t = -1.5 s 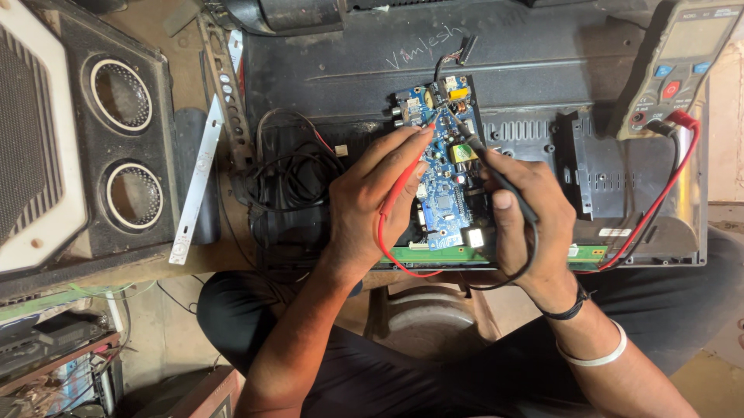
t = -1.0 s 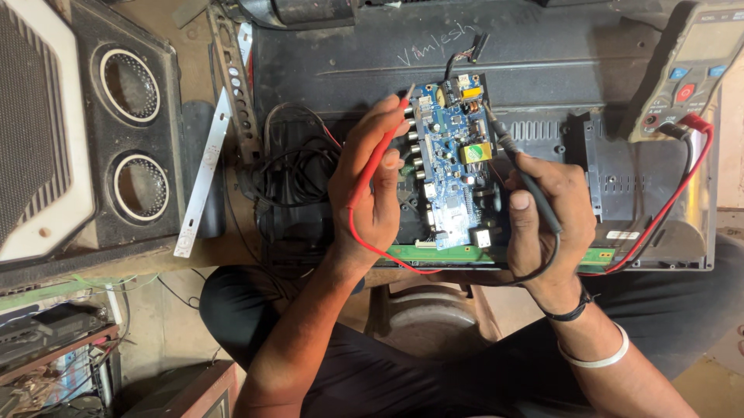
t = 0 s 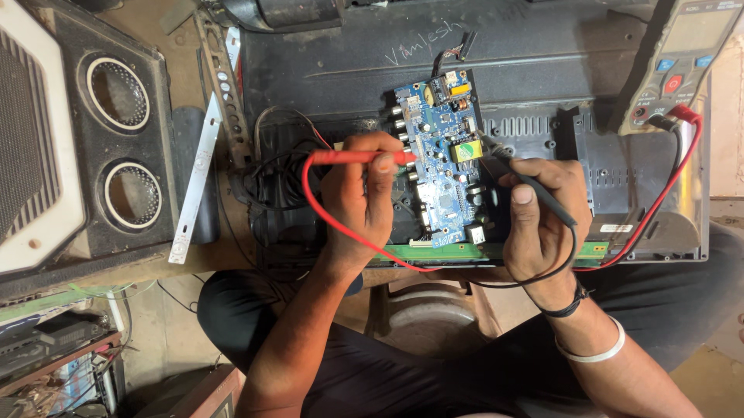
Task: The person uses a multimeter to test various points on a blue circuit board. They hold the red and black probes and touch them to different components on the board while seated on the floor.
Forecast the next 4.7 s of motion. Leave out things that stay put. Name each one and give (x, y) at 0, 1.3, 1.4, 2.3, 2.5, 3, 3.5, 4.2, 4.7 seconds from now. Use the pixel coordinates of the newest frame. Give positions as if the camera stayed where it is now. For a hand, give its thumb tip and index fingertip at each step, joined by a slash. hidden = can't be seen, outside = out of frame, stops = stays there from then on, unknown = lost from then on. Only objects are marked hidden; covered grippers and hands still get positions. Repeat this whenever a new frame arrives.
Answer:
red multimeter probe: (367, 157) (380, 154) (381, 153) (387, 160) (389, 163) (377, 172) (375, 168) (385, 167) (376, 169)
black multimeter probe: (532, 188) (529, 178) (527, 177) (515, 193) (529, 201) (531, 201) (522, 219) (520, 219) (508, 230)
left hand: (387, 157)/(393, 151) (408, 156)/(406, 156) (407, 157)/(408, 157) (418, 163)/(414, 160) (428, 172)/(415, 164) (418, 166)/(412, 152) (417, 163)/(411, 152) (428, 167)/(418, 156) (418, 164)/(410, 156)
right hand: (520, 185)/(520, 170) (515, 178)/(512, 159) (516, 182)/(516, 163) (504, 194)/(510, 174) (514, 201)/(520, 183) (512, 199)/(523, 181) (500, 213)/(506, 198) (498, 210)/(503, 197) (486, 217)/(488, 206)

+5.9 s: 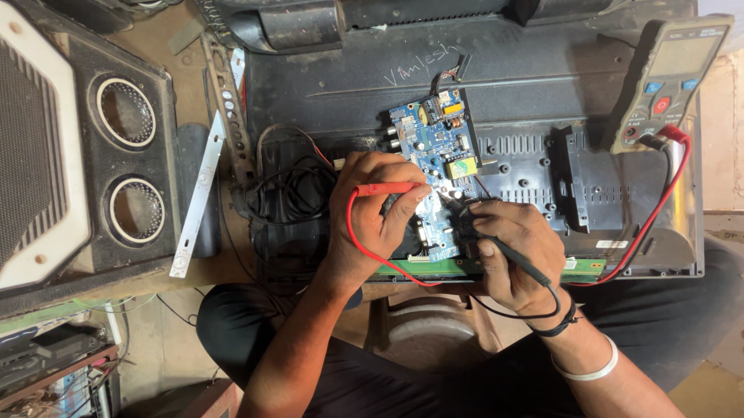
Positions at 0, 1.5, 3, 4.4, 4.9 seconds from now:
red multimeter probe: (393, 188) (389, 187) (389, 188) (355, 179) (351, 190)
black multimeter probe: (503, 246) (503, 245) (530, 245) (551, 262) (508, 250)
left hand: (429, 188)/(417, 181) (426, 189)/(421, 180) (427, 189)/(422, 183) (375, 191)/(384, 195) (389, 176)/(393, 165)
right hand: (482, 233)/(482, 222) (483, 231)/(483, 220) (508, 230)/(506, 216) (537, 263)/(528, 241) (492, 228)/(500, 216)

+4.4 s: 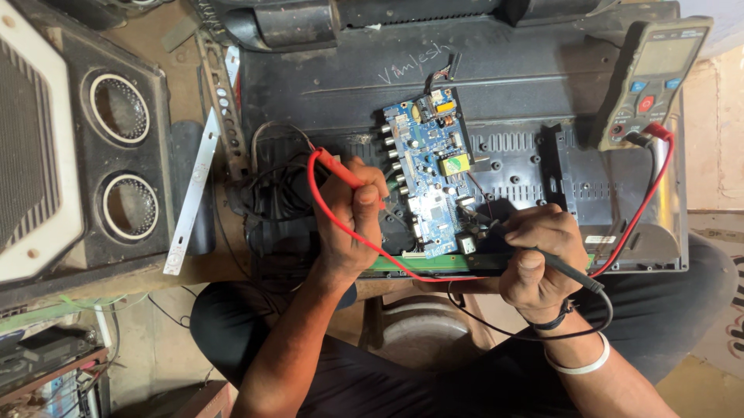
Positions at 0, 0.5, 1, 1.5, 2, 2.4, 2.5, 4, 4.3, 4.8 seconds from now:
red multimeter probe: (350, 178) (346, 188) (366, 186) (358, 179) (373, 187) (378, 193) (379, 191) (391, 202) stops
black multimeter probe: (543, 255) (501, 245) (485, 240) (523, 223) (514, 230) (506, 229) stops
left hand: (370, 189)/(379, 193) (384, 173)/(387, 163) (394, 170)/(396, 149) (395, 170)/(398, 163) (406, 179)/(409, 169) (411, 183)/(416, 167) (411, 182)/(416, 167) (425, 194)/(425, 175) stops
right hand: (529, 257)/(520, 236) (485, 224)/(492, 212) (460, 225)/(462, 207) (498, 212)/(501, 193) (488, 216)/(492, 199) (481, 214)/(483, 198) stops

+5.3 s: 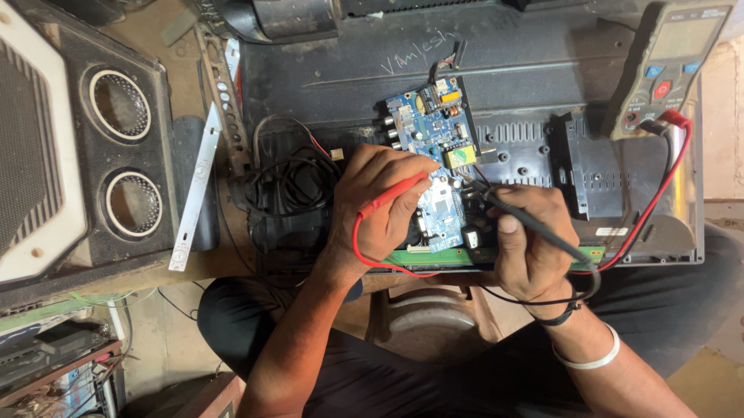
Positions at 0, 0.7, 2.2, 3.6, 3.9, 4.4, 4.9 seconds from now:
black multimeter probe: (536, 226) (554, 233) (547, 243) (529, 233) (524, 233) (519, 232) (518, 236)
left hand: (432, 182)/(431, 166) (429, 179)/(430, 163) (427, 178)/(427, 162) (425, 187)/(425, 185) stops
right hand: (504, 213)/(507, 195) (526, 226)/(528, 211) (511, 227)/(517, 213) (494, 218)/(500, 206) (493, 215)/(493, 209) (488, 216)/(491, 207) (486, 216)/(489, 209)

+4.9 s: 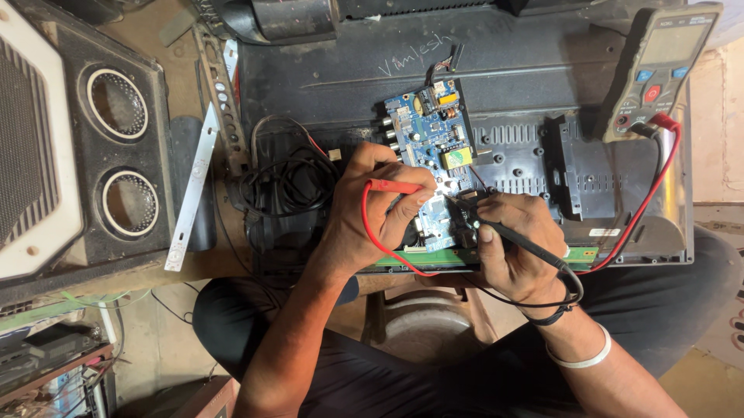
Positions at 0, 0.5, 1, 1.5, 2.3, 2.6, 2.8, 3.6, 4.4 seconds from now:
black multimeter probe: (516, 238) (521, 231) (525, 232) (527, 232) (528, 238) (527, 238) (526, 238) (542, 242) (539, 246)
right hand: (484, 218)/(488, 211) (488, 216)/(490, 205) (493, 217)/(494, 206) (493, 217)/(496, 208) (493, 219)/(496, 210) (492, 219)/(495, 210) (492, 221)/(495, 211) (504, 228)/(510, 216) (499, 231)/(503, 223)

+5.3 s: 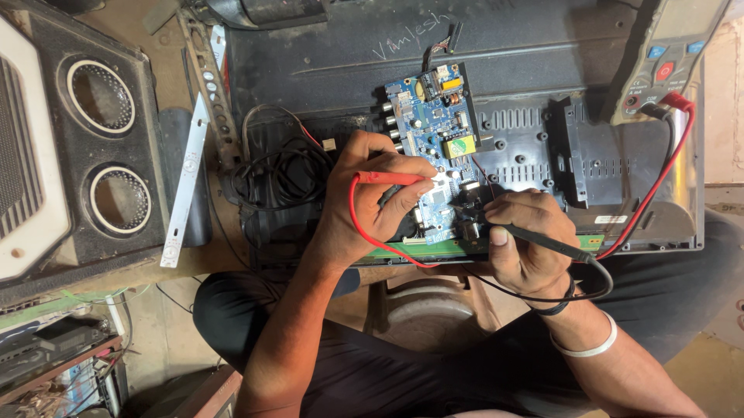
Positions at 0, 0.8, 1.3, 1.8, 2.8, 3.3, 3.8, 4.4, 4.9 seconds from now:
black multimeter probe: (532, 237) (474, 242) (465, 264) (455, 256) (465, 259) (560, 275) (530, 242) (543, 237) (539, 195)
right hand: (492, 221)/(497, 213) (443, 237)/(451, 196) (449, 231)/(452, 212) (445, 227)/(449, 191) (453, 231)/(455, 202) (525, 253)/(491, 231) (494, 211)/(508, 199) (489, 205)/(493, 191) (489, 191)/(487, 183)

